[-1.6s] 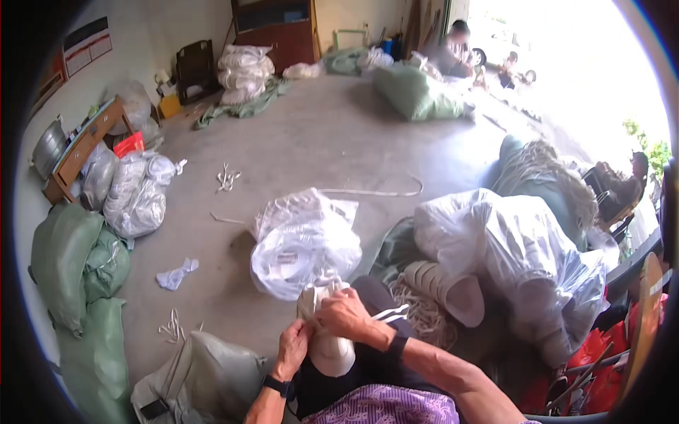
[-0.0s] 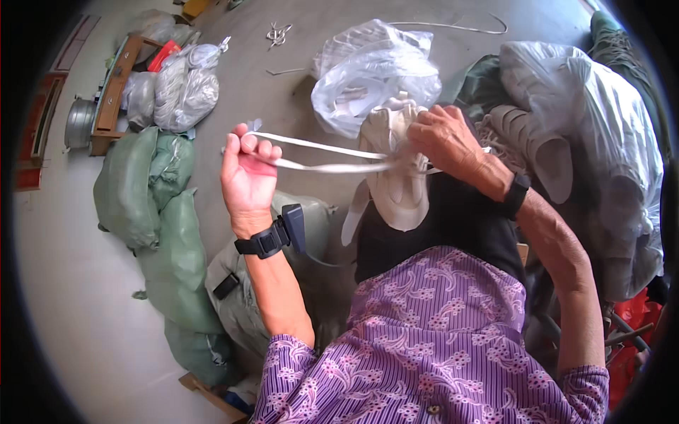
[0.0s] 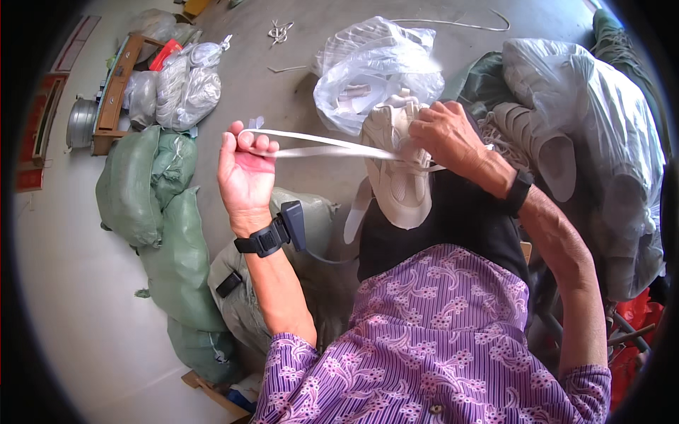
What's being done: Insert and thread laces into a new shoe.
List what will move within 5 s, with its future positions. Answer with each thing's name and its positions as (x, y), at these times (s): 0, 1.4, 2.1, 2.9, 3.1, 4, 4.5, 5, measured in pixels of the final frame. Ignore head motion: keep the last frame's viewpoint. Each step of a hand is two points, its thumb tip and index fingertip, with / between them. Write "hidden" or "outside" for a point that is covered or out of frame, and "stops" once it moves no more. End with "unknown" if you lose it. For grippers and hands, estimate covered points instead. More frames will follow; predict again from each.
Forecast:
flat white shoelace: (345, 149) (418, 159) (427, 164) (413, 168) (415, 168) (407, 162) (431, 139) (446, 145)
left hand: (226, 135)/(241, 125) (387, 156)/(395, 146) (391, 158)/(388, 153) (383, 170)/(386, 163) (381, 165)/(385, 161) (387, 155)/(387, 153) (409, 153)/(411, 154) (400, 154)/(401, 162)
right hand: (420, 141)/(420, 139) (465, 131)/(466, 128) (532, 122)/(534, 121) (446, 139)/(444, 138) (450, 138)/(450, 135) (435, 163)/(439, 163) (439, 162)/(445, 165) (406, 170)/(409, 167)

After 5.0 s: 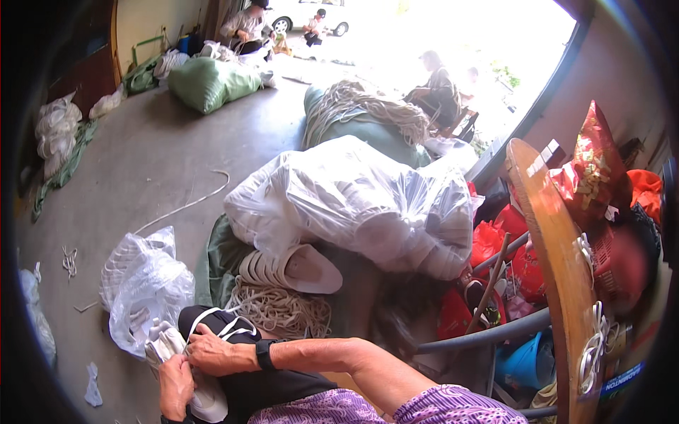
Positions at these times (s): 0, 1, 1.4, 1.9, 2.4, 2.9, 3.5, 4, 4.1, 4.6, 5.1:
flat white shoelace: (210, 331) (197, 348) (207, 357) (200, 350) (193, 359) (203, 365) (210, 334) (211, 331) (205, 336) (204, 343) (198, 339)
left hand: (183, 360)/(190, 364) (196, 364)/(200, 372) (197, 356)/(197, 357) (195, 356)/(194, 357) (178, 347)/(182, 351) (208, 363)/(207, 364) (210, 356)/(211, 356) (207, 359)/(208, 357) (209, 360)/(208, 357) (208, 363)/(209, 360) (203, 356)/(202, 355)
right hand: (200, 367)/(201, 363) (209, 362)/(199, 348) (211, 358)/(203, 349) (213, 356)/(205, 348) (193, 353)/(197, 346) (166, 324)/(170, 331) (324, 92)/(316, 94) (242, 230)/(244, 227) (220, 304)/(217, 298) (216, 340)/(217, 336) (207, 329)/(206, 325)

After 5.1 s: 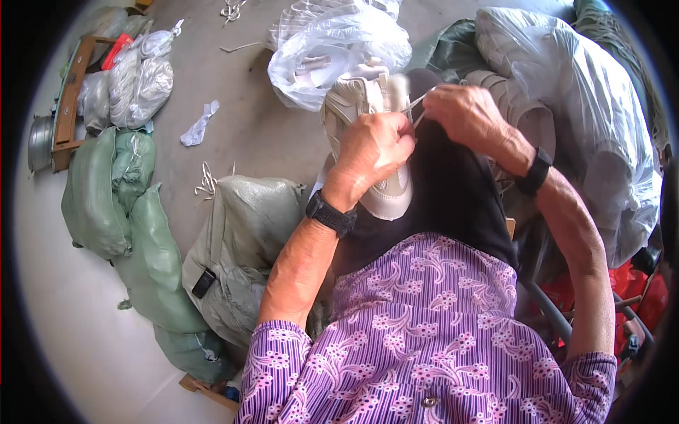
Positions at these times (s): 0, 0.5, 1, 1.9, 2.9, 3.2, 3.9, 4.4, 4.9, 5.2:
cream sneaker: (373, 143) (374, 145) (378, 147) (374, 153) (367, 147) (370, 158) (370, 146) stops
flat white shoelace: (414, 114) (387, 132) (394, 139) (390, 138) (423, 123) (403, 140) (385, 133) (388, 129) (358, 130) (341, 141)
left hand: (408, 136)/(406, 134) (383, 91)/(370, 70) (385, 102)/(380, 84) (374, 87)/(374, 84) (410, 137)/(403, 128) (343, 90)/(352, 97) (267, 97)/(285, 92) (118, 161)/(123, 149) (91, 255)/(92, 244) (98, 249)/(100, 238)
right hand: (434, 111)/(434, 106) (419, 86)/(392, 76) (430, 95)/(421, 90) (402, 134)/(406, 129) (430, 147)/(430, 144) (505, 142)/(508, 143) (542, 130)/(534, 132) (649, 204)/(650, 197) (517, 125)/(510, 117) (422, 126)/(421, 119)

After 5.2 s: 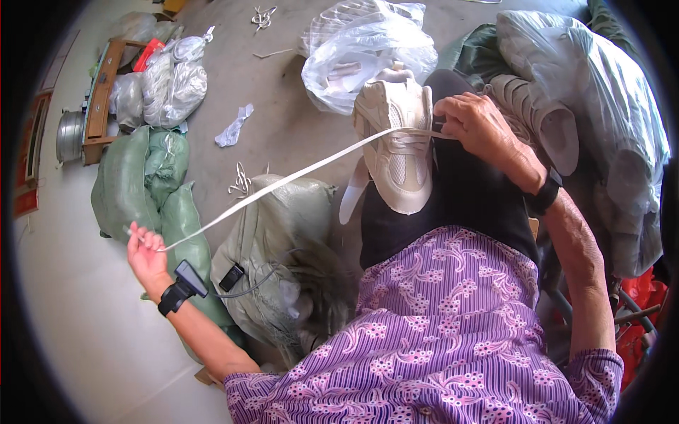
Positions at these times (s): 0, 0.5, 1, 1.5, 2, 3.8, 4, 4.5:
cream sneaker: (396, 140) (396, 141) (393, 146) (400, 138) (400, 145) (393, 140) (393, 140) (412, 137)
flat white shoelace: (371, 138) (390, 132) (397, 135) (411, 128) (393, 149) (406, 122) (407, 135) (427, 128)
left hand: (129, 233)/(132, 223) (274, 134)/(283, 137) (375, 123)/(378, 132) (390, 115)/(383, 126) (362, 127)/(361, 144) (252, 122)/(268, 102) (325, 124)/(341, 114) (411, 128)/(411, 129)
right hand: (446, 124)/(445, 118) (441, 126)/(443, 121) (439, 123)/(432, 112) (445, 116)/(441, 107) (396, 128)/(393, 119) (477, 84)/(479, 82) (573, 94)/(573, 95) (545, 96)/(544, 91)

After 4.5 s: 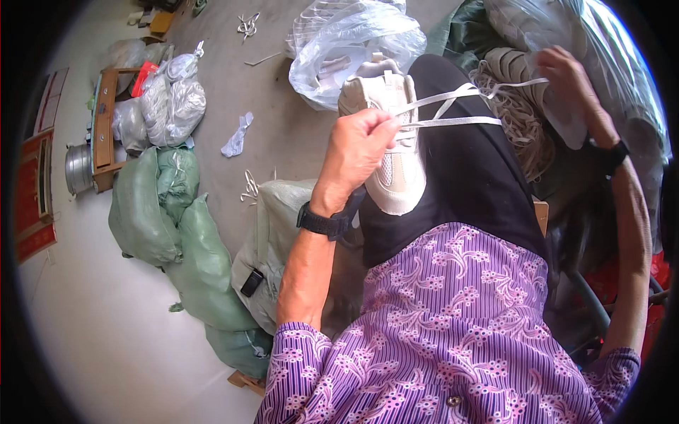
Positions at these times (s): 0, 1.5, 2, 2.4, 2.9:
flat white shoelace: (419, 118) (457, 98) (450, 100) (413, 108) (427, 115)
left hand: (397, 123)/(398, 123) (398, 115)/(400, 125) (405, 117)/(407, 122) (401, 109)/(403, 109) (410, 123)/(410, 119)
right hand: (543, 67)/(542, 62) (406, 122)/(410, 117) (412, 118)/(418, 116) (421, 119)/(417, 109) (409, 88)/(408, 85)

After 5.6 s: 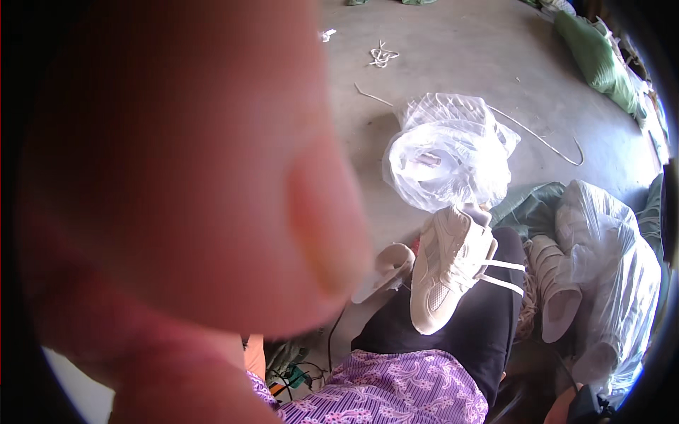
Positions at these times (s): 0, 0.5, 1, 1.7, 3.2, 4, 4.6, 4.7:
cream sneaker: (450, 268) (450, 268) (450, 268) (450, 268) (450, 268) (450, 268) (489, 303) (493, 304)
flat white shoelace: (477, 272) (477, 272) (477, 272) (473, 274) (477, 279) (433, 244) (420, 240) (427, 249)

